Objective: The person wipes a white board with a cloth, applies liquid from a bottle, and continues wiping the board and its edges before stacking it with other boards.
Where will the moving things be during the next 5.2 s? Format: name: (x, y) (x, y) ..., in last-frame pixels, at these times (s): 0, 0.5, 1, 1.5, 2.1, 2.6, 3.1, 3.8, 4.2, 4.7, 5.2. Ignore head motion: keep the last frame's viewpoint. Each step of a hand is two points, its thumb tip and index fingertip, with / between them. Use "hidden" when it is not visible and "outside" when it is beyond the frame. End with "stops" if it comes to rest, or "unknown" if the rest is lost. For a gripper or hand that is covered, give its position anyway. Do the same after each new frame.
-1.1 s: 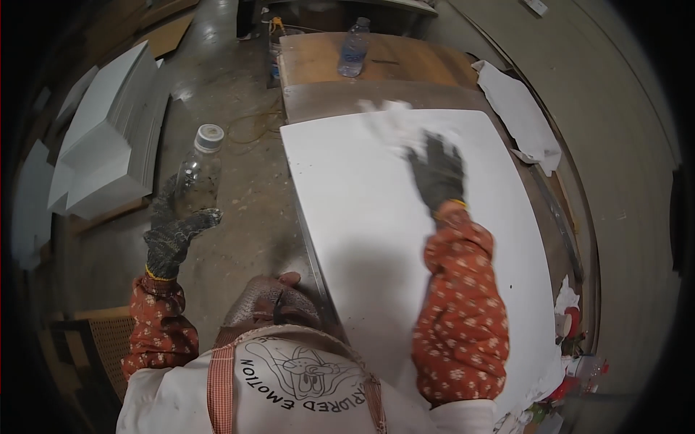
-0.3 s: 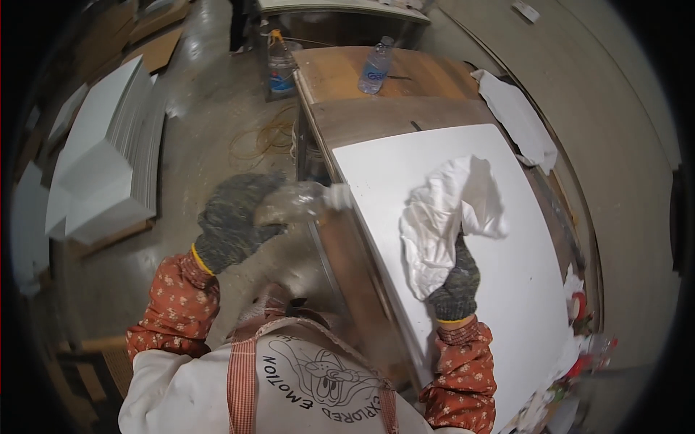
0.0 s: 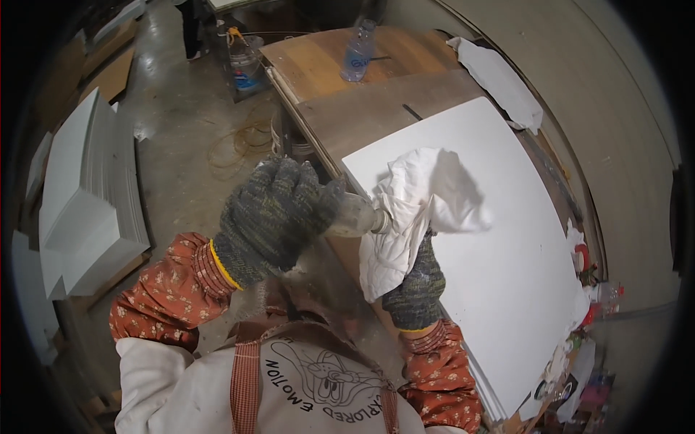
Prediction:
white wiping cloth: (418, 206) (354, 168) (341, 198) (414, 269) (479, 330) (465, 350) (495, 375) (449, 322) (485, 363) (466, 330) (440, 333)
clear plastic bottle with white cap: (345, 214) (296, 192) (227, 204) (216, 207) (229, 174) (294, 202) (426, 326) (398, 299) (375, 239) (374, 234) (367, 235)
left hand: (305, 212)/(337, 181) (300, 221)/(292, 181) (239, 229)/(216, 195) (226, 231)/(202, 198) (234, 203)/(221, 168) (294, 232)/(287, 180) (394, 322)/(443, 305) (386, 313)/(418, 281) (360, 278)/(365, 229) (356, 277)/(367, 225) (352, 276)/(362, 221)
right hand: (394, 244)/(399, 217) (388, 180)/(400, 154) (369, 209)/(365, 179) (439, 279)/(442, 256) (481, 349)/(498, 344) (472, 369)/(491, 360) (483, 386)/(497, 368) (456, 342)/(475, 337) (484, 367)/(495, 367) (475, 339)/(487, 334) (451, 344)/(469, 341)

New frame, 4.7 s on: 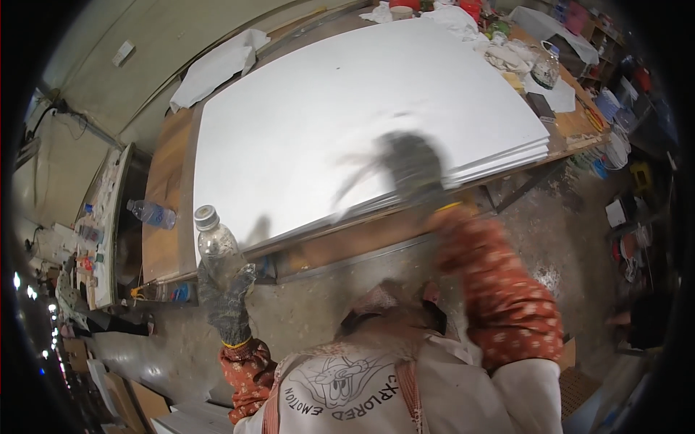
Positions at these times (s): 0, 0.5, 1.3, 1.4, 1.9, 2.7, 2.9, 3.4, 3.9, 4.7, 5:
white wiping cloth: (371, 165) (349, 200) (500, 104) (444, 135) (298, 162) (297, 203) (467, 111) (476, 116) (492, 117) (492, 137) (526, 130)
clear plastic bottle with white cap: (217, 248) (226, 251) (285, 227) (316, 214) (300, 225) (233, 214) (219, 227) (256, 190) (340, 139) (484, 31) (526, 46)
left hand: (249, 270)/(214, 251) (254, 272)/(217, 251) (292, 255)/(254, 213) (300, 244)/(276, 197) (289, 248)/(265, 209) (250, 235)/(223, 216) (244, 247)/(213, 229) (277, 216)/(236, 193) (335, 171)/(298, 142) (480, 62)/(452, 36) (517, 59)/(507, 47)
right hand: (387, 155)/(385, 140) (372, 188)/(375, 166) (498, 146)/(504, 127) (444, 174)/(445, 144) (346, 168)/(342, 158) (349, 175)/(344, 165) (474, 120)/(474, 111) (480, 127)/(484, 113) (511, 124)/(513, 109) (527, 133)/(527, 114) (552, 133)/(549, 119)

